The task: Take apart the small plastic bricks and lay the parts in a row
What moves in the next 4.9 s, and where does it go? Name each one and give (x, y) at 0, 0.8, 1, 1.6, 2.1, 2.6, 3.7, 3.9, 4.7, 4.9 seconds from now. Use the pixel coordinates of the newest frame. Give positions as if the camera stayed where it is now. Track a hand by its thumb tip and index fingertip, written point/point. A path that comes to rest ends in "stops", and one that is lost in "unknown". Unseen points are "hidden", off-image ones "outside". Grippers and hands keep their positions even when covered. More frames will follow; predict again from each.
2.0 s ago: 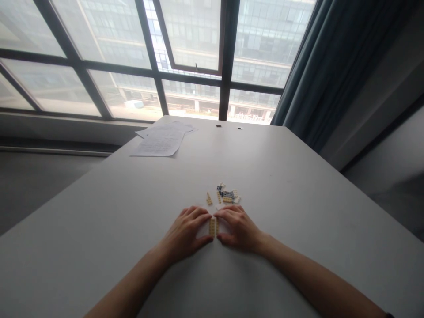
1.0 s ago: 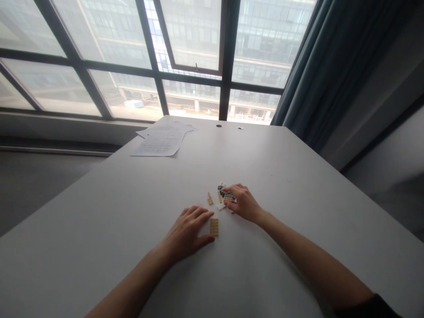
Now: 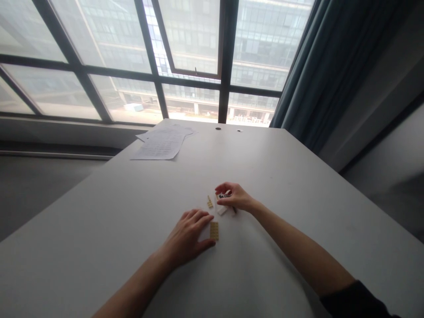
long narrow tan brick: (216, 198) (221, 230) (220, 231) (221, 232) (221, 232) (221, 232) hidden hidden (217, 231) (212, 232)
short wide tan brick: (228, 203) (228, 203) (228, 203) (228, 203) (228, 203) (229, 202) (230, 230) (229, 226) (220, 228) (216, 229)
left hand: (213, 241)/(215, 219) (213, 240)/(215, 223) (214, 240)/(215, 223) (213, 237)/(214, 217) (211, 204)/(210, 202) (235, 202)/(224, 200) (230, 234)/(228, 229) (229, 232)/(228, 219) (215, 240)/(217, 224) (210, 240)/(213, 226)
right hand: (217, 203)/(216, 191) (220, 241)/(217, 221) (219, 242)/(216, 222) (222, 234)/(220, 217) (239, 209)/(237, 204) (241, 206)/(240, 203) (245, 203)/(243, 200) (239, 212)/(237, 206) (222, 237)/(220, 224) (217, 238)/(216, 226)

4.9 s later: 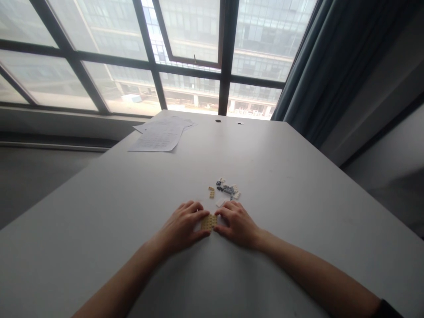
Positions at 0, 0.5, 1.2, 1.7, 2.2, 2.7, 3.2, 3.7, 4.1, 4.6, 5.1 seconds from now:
narrow gray brick: hidden hidden hidden (228, 189) (229, 191) (241, 190) (225, 219) stops
left hand: (209, 231)/(211, 217) (209, 234)/(212, 213) (209, 233)/(212, 216) (212, 227)/(213, 208) (215, 219)/(215, 205) (216, 222)/(217, 211) (219, 225)/(221, 215) (219, 224)/(220, 216) (219, 224)/(221, 213) (205, 205)/(204, 199) (206, 208)/(206, 203)
right hand: (215, 229)/(215, 217) (220, 227)/(219, 215) (221, 228)/(219, 215) (236, 192)/(229, 187) (232, 194)/(225, 189) (246, 191)/(234, 195) (229, 225)/(224, 215) (226, 227)/(223, 215) (226, 227)/(222, 214) (240, 189)/(237, 183) (234, 192)/(232, 188)

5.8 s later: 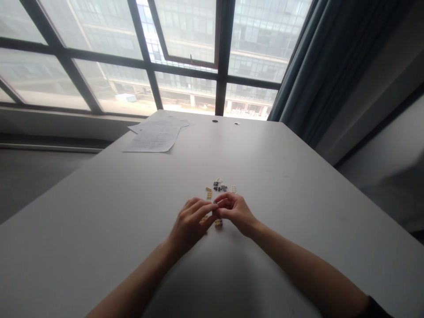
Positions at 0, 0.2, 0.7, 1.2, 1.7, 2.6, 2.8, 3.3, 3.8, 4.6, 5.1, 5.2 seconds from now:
narrow gray brick: (220, 204) (215, 210) (207, 202) (207, 204) (219, 203) (232, 220) stops
narrow gray brick: (228, 202) (228, 202) (228, 202) (228, 202) (228, 202) (228, 202) (228, 202) (228, 202) (228, 202) (229, 201) (230, 217) (230, 219)
white studded brick: hidden hidden hidden (234, 198) (240, 195) (237, 221) stops
left hand: (217, 216)/(219, 209) (216, 215)/(216, 206) (210, 209)/(207, 198) (208, 206)/(204, 199) (222, 209)/(221, 201) (230, 228)/(232, 219) (230, 224)/(232, 219) (209, 210)/(208, 202) (198, 211)/(198, 206) stops
right hand: (215, 214)/(216, 204) (216, 213)/(217, 203) (225, 201)/(226, 191) (238, 199)/(237, 193) (241, 194)/(239, 194) (238, 227)/(235, 217) (237, 226)/(235, 217) (234, 227)/(232, 215) (231, 228)/(229, 215) (230, 205)/(228, 198) (230, 224)/(227, 215) (230, 226)/(227, 218)

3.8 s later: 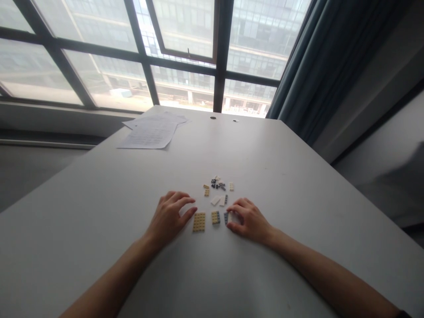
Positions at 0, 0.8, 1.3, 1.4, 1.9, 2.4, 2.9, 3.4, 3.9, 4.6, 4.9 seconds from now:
narrow gray brick: (226, 200) (226, 199) (227, 214) stops
right hand: (229, 225)/(226, 212) (227, 202)/(226, 195) (227, 221)/(225, 212) (227, 223)/(224, 215) (228, 225)/(225, 210) (227, 226)/(225, 212) (226, 225)/(225, 212) (225, 224)/(224, 212) (225, 223)/(223, 212) (230, 221)/(228, 210) (228, 191)/(227, 188)

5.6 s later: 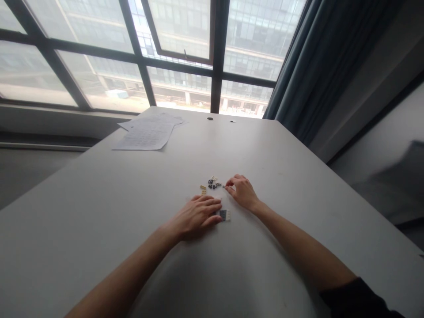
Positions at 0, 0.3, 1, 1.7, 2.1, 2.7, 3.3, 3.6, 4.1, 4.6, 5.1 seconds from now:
smooth white tile: (209, 200) (208, 199) (204, 198) (206, 196) (228, 233) (226, 229) stops
smooth white tile: (217, 199) (216, 198) (228, 199) (236, 212) (234, 231) (230, 228) stops
small gray brick: (225, 186) (225, 193) (225, 193) (225, 193) (225, 193) (225, 193) (225, 193) (225, 193) (224, 191) (228, 195) (228, 196)
left hand: (222, 217)/(226, 208) (205, 204)/(210, 195) (190, 200)/(208, 197) (206, 198)/(211, 193) (227, 237)/(230, 225) (223, 241)/(227, 239) (224, 241)/(228, 237) (207, 199)/(209, 197) (215, 188)/(216, 186) (214, 191)/(214, 189) (215, 190)/(219, 194)
right hand: (226, 188)/(226, 189) (219, 199)/(221, 191) (230, 203)/(230, 196) (239, 215)/(238, 208) (238, 237)/(237, 226) (234, 235)/(233, 233) (236, 235)/(232, 231) (242, 211)/(238, 206) (227, 195)/(220, 194) (229, 198)/(226, 196) (230, 198)/(227, 196)

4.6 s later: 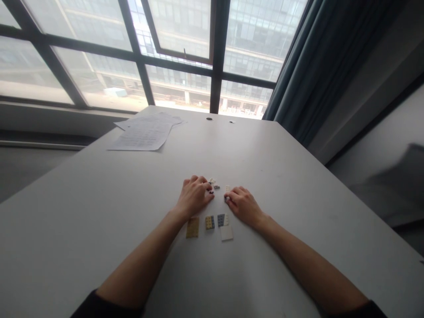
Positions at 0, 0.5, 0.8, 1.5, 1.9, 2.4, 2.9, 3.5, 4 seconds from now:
small gray brick: (227, 198) (226, 199) (225, 202) (227, 198) (228, 197) (229, 193) (225, 205) (222, 208) (222, 210)
small gray brick: (217, 187) (217, 195) (218, 198) (218, 197) (216, 197) (218, 195) (221, 206) (220, 208) (219, 210)
left hand: (212, 193)/(212, 191) (213, 192)/(217, 196) (217, 198)/(214, 197) (213, 197)/(214, 198) (220, 200)/(213, 197) (218, 195)/(219, 197) (219, 204)/(220, 205) stops
right hand: (227, 200)/(224, 198) (229, 201)/(225, 199) (228, 203)/(224, 196) (227, 202)/(225, 199) (228, 201)/(225, 198) (232, 192)/(227, 194) (227, 207)/(224, 203) (225, 207)/(221, 206) (225, 207)/(221, 205)

